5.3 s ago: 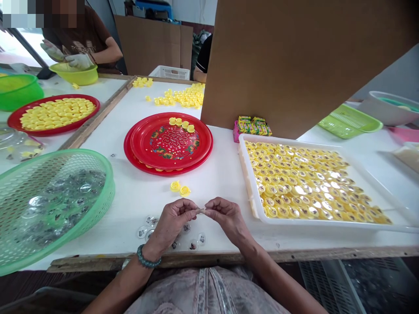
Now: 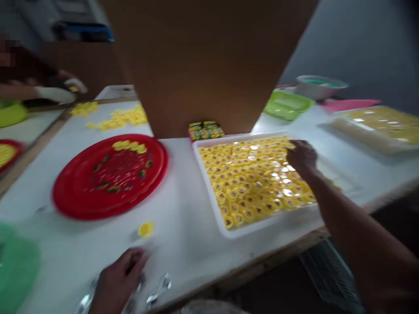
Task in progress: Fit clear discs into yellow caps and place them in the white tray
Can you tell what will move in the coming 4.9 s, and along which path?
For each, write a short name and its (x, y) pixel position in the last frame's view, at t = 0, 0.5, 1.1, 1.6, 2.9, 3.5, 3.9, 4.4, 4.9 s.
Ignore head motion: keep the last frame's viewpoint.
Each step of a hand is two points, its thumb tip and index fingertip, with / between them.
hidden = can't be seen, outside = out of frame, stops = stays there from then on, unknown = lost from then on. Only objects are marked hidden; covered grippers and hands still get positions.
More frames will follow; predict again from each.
clear disc: (166, 282) (166, 282) (166, 282) hidden (173, 256) (158, 248) (160, 249) (159, 249) (162, 255)
right hand: (284, 149)/(286, 144) (161, 296)/(151, 298) (181, 258)/(173, 257) (185, 263)/(182, 270) (174, 262)/(172, 265) (164, 264)/(156, 237) (154, 264)/(150, 250) (155, 264)/(148, 252) (157, 267)/(150, 257)

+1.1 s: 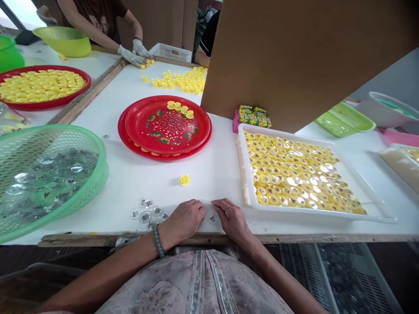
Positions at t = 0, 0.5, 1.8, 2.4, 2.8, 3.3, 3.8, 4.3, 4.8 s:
clear disc: (212, 219) hidden (209, 205) (202, 193) (203, 195) (202, 194) (205, 199) (207, 197) (204, 199)
left hand: (202, 219)/(203, 219) (209, 220)/(214, 222) (206, 204)/(207, 202) (203, 199)/(202, 188) (204, 195)/(203, 188) (205, 196)/(201, 198) (207, 200)/(205, 199) (206, 196)/(205, 198) (205, 198)/(203, 200)
right hand: (218, 207)/(211, 205) (218, 213)/(214, 217) (214, 207)/(212, 208) (213, 204)/(214, 182) (202, 202)/(202, 191) (204, 201)/(201, 191) (205, 204)/(202, 195) (206, 202)/(206, 193) (203, 206)/(201, 195)

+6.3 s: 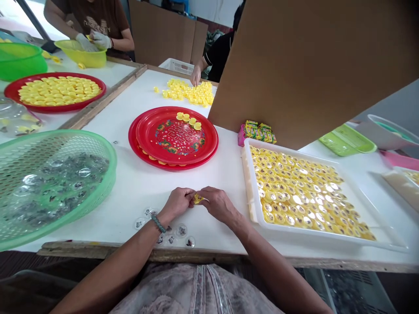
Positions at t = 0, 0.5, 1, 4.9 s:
bunch of yellow caps: (189, 120) (189, 120) (189, 120) (199, 124)
left hand: (197, 194)/(200, 197) (194, 194)/(199, 198) (194, 195)/(200, 199) (203, 128)/(202, 121)

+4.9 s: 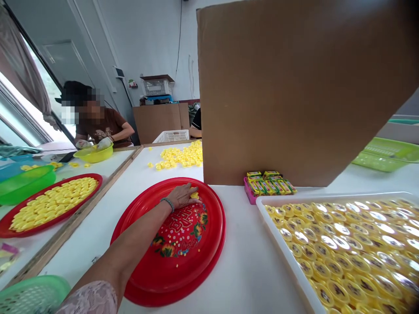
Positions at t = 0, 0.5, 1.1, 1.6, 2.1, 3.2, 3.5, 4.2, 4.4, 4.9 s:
bunch of yellow caps: (194, 195) (193, 201) outside outside outside stops
left hand: (200, 201)/(197, 190) (199, 202)/(195, 196) outside outside/(217, 309) outside outside outside outside outside outside

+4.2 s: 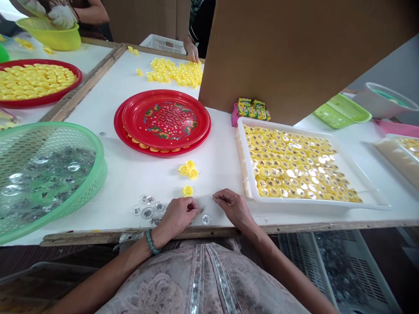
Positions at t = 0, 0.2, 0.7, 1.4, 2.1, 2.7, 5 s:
clear disc: (200, 209) (205, 204) (200, 200) (197, 199) (198, 200) (191, 190) hidden
left hand: (201, 209)/(198, 213) (203, 205)/(200, 207) (200, 202)/(199, 198) (196, 199)/(196, 199) (187, 195)/(189, 195) (186, 186)/(190, 185) (195, 183)/(189, 182)
right hand: (215, 200)/(212, 200) (206, 211)/(205, 199) (198, 208)/(200, 198) (199, 203)/(199, 196) (194, 205)/(194, 195) (190, 195)/(190, 193) (347, 154)/(352, 143)

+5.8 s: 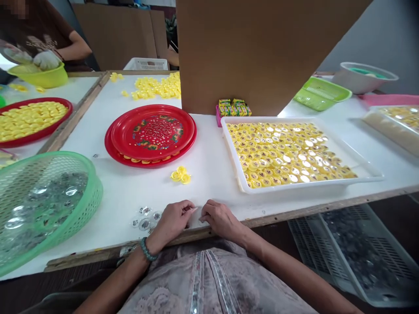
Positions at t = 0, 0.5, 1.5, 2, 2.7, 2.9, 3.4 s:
yellow cap: (175, 176) (175, 176) (175, 176) (175, 176) (175, 176) (176, 176) (181, 199)
left hand: (196, 206)/(196, 210) (193, 198)/(192, 194) (191, 196)/(190, 196) (189, 191)/(190, 194) (179, 182)/(177, 177) (176, 180)/(177, 172) (181, 200)/(183, 197)
right hand: (206, 216)/(204, 219) (198, 206)/(195, 194) (195, 197)/(196, 198) (191, 197)/(188, 190) (193, 195)/(192, 188) (194, 196)/(192, 188) (191, 201)/(187, 194)

